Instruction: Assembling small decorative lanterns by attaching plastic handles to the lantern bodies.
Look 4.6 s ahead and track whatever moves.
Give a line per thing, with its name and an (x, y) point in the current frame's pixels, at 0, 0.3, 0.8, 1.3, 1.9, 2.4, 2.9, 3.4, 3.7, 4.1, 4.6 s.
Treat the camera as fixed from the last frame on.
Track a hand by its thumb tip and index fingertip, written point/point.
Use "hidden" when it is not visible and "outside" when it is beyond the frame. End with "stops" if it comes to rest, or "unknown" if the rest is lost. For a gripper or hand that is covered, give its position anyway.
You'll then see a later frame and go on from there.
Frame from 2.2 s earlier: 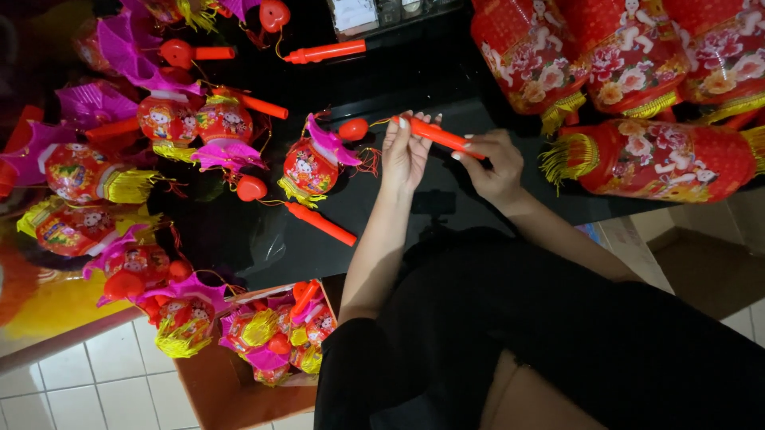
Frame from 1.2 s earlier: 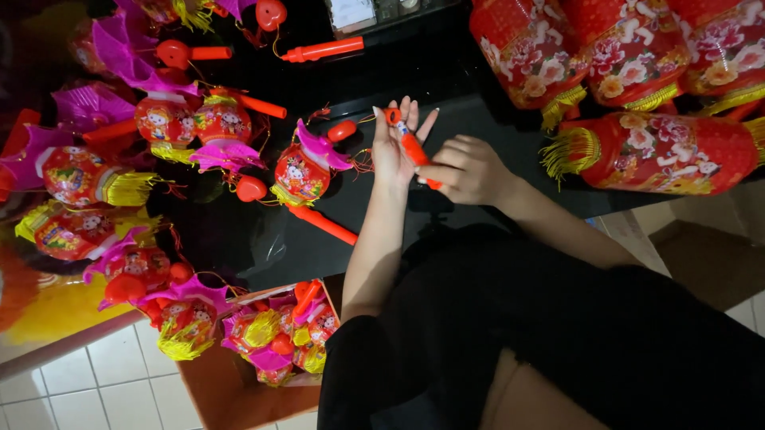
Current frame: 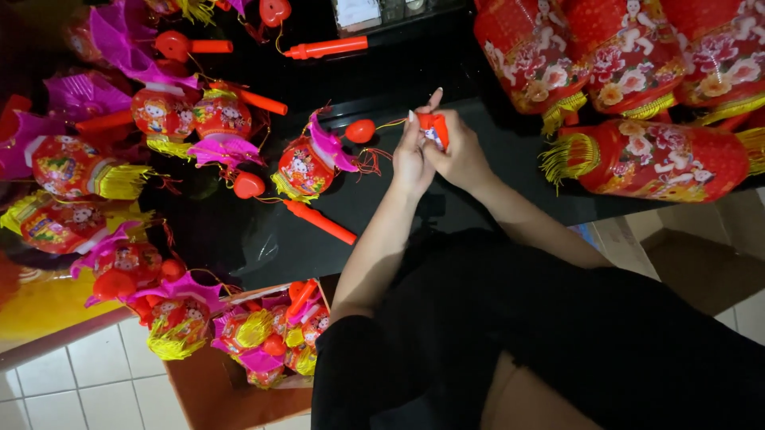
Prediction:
red plastic lantern handle: (440, 129) (444, 111) (459, 113) (437, 130) (433, 134) (432, 133) (436, 128) stops
blue and white battery: (430, 135) (439, 120) (441, 101) stops
blue and white battery: (435, 140) (444, 124) (437, 122) (443, 124) stops
left hand: (412, 113)/(429, 109) (395, 103)/(414, 99) (416, 118)/(414, 99) (398, 113)/(402, 102) (391, 113)/(394, 104) (395, 115)/(394, 101) (403, 114)/(400, 98) (408, 115)/(403, 102) (408, 111)/(399, 95) (415, 117)/(404, 94) (413, 115)/(405, 96)
right hand: (423, 144)/(430, 115) (433, 127)/(435, 101) (443, 110)/(447, 95) (437, 147)/(435, 137) (438, 144)/(441, 134) (441, 146)/(441, 131) (449, 142)/(446, 125) (446, 138)/(448, 125) (442, 133)/(443, 122) (447, 133)/(450, 140) (442, 137)/(449, 130)

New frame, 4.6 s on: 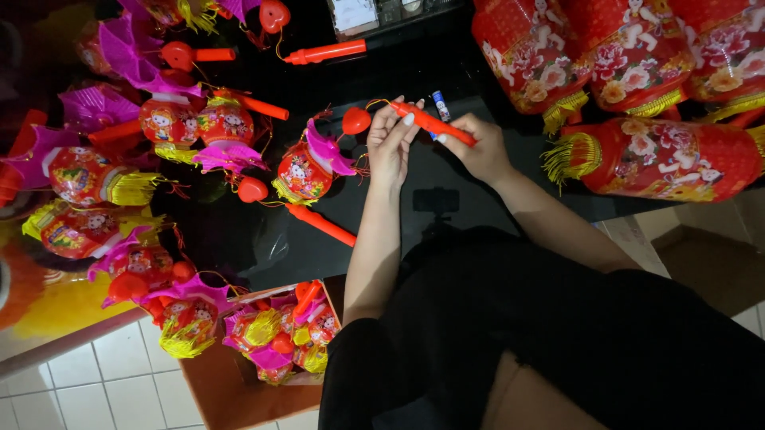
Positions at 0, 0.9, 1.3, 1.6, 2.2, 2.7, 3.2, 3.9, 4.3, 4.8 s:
small red lantern with pink canopy: (307, 170) (307, 170) (307, 170) (307, 170) (307, 170) (307, 170) (307, 170) (329, 133) (431, 135) (293, 142)
red plastic lantern handle: (435, 125) (435, 124) (434, 124) (435, 124) (434, 124) (435, 124) (435, 125) (449, 112) (584, 64) (335, 71)
left hand: (411, 117)/(403, 99) (406, 118)/(399, 100) (406, 117)/(398, 99) (406, 117)/(399, 99) (407, 117)/(399, 100) (407, 118)/(399, 102) (410, 120)/(404, 101) (443, 153)/(440, 149) (446, 184)/(401, 83) (292, 155)/(273, 120)
right hand: (441, 139)/(448, 131) (437, 139)/(447, 121) (446, 127)/(454, 128) (438, 135)/(449, 121) (436, 137)/(445, 119) (435, 137)/(448, 123) (442, 133)/(451, 135) (466, 122)/(457, 128) (598, 84)/(575, 21) (368, 110)/(363, 81)

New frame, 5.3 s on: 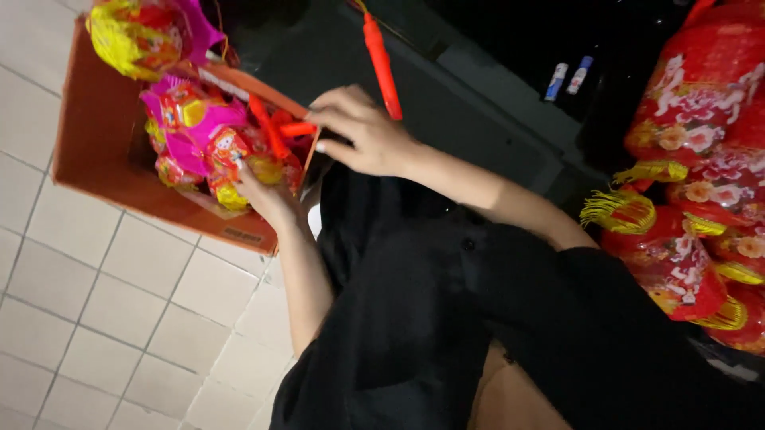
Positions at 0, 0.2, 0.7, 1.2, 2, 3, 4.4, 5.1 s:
small red lantern with pink canopy: (227, 149) (273, 327) stops
red plastic lantern handle: (296, 128) (294, 270) stops
small red lantern with pink canopy: hidden hidden (316, 60) (447, 188) (415, 133) (449, 145) (450, 153) (449, 155)
red plastic lantern handle: (382, 68) (382, 68) (425, 54) (517, 73) (503, 66) (493, 70) (490, 85) (489, 87)
left hand: (243, 154)/(233, 164) (269, 165)/(200, 202) (312, 131)/(230, 92) (459, 210)/(463, 155) (414, 169)/(411, 167) (407, 165)/(444, 184) (439, 147)/(411, 117) (409, 136)/(414, 132)
right hand: (314, 146)/(304, 121) (347, 115)/(373, 44) (451, 65)/(442, 31) (534, 100)/(521, 56) (489, 99)/(502, 60) (503, 148)/(456, 78) (476, 149)/(464, 109) (472, 153)/(457, 113)

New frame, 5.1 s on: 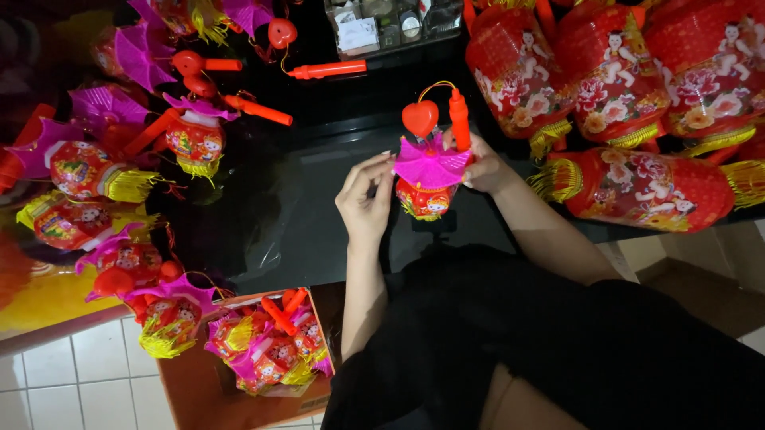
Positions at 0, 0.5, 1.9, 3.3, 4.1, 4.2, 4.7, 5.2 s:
small red lantern with pink canopy: (427, 185) (427, 173) (421, 178) (388, 176) (414, 189) (419, 187) (431, 163) (431, 166)
red plastic lantern handle: (459, 121) (472, 112) (459, 125) (458, 126) (458, 138) (459, 137) (482, 118) (482, 120)
left hand: (391, 169)/(394, 166) (395, 176)/(396, 165) (393, 181)/(390, 149) (384, 188)/(367, 158) (382, 173)/(406, 165) (384, 169)/(406, 160) (405, 179)/(414, 153) (435, 194)/(431, 172)
right hand: (457, 178)/(440, 142) (461, 167)/(447, 133) (437, 164)/(431, 128) (446, 149)/(440, 143) (444, 186)/(425, 138) (442, 183)/(424, 139) (461, 152)/(450, 127) (465, 152)/(450, 129)

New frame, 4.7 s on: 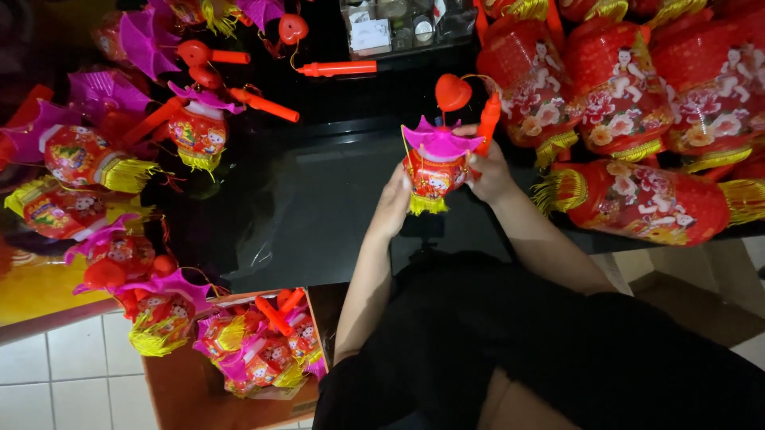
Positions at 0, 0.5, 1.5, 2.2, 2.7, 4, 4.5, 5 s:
small red lantern with pink canopy: (435, 166) (434, 169) (427, 172) (393, 166) (342, 117) (329, 94) stops
red plastic lantern handle: (488, 124) (488, 126) (493, 142) (487, 144) (457, 149) (412, 159) stops
left hand: (411, 179)/(419, 155) (438, 197)/(435, 175) (444, 196)/(406, 162) (425, 187)/(399, 168) (358, 172)/(367, 171) (399, 160)/(397, 141) (389, 154)/(388, 138) (388, 156)/(386, 139)
right hand: (465, 156)/(454, 131) (470, 156)/(455, 133) (480, 179)/(453, 142) (492, 159)/(452, 135) (464, 144)/(440, 148) (440, 162)/(430, 152) (434, 166)/(438, 155) (449, 148)/(458, 174)

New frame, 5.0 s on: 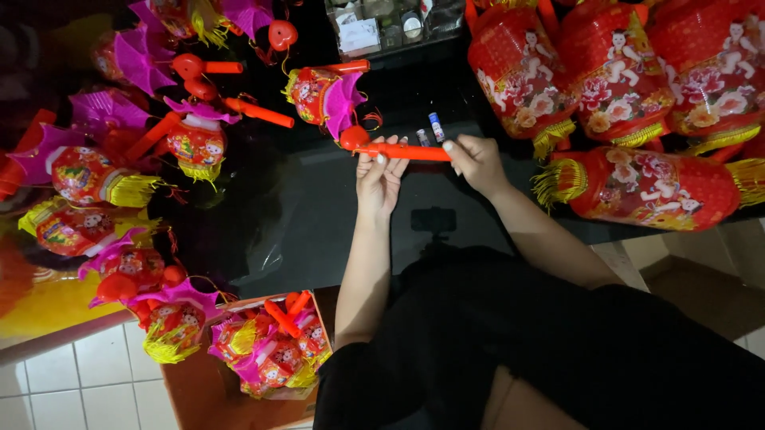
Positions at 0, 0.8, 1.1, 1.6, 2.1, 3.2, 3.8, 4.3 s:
left hand: (384, 155)/(381, 138) (389, 155)/(385, 138) (382, 152)/(380, 135) (383, 152)/(380, 137) (381, 152)/(378, 136) (389, 156)/(384, 139) (390, 151)/(389, 138) (379, 143)/(404, 141)
right hand: (445, 143)/(456, 168) (453, 137)/(456, 173) (444, 149)/(443, 155) (437, 155)/(438, 159) (445, 148)/(437, 168) (434, 156)/(438, 170) (433, 162)/(444, 148) (417, 178)/(416, 179)

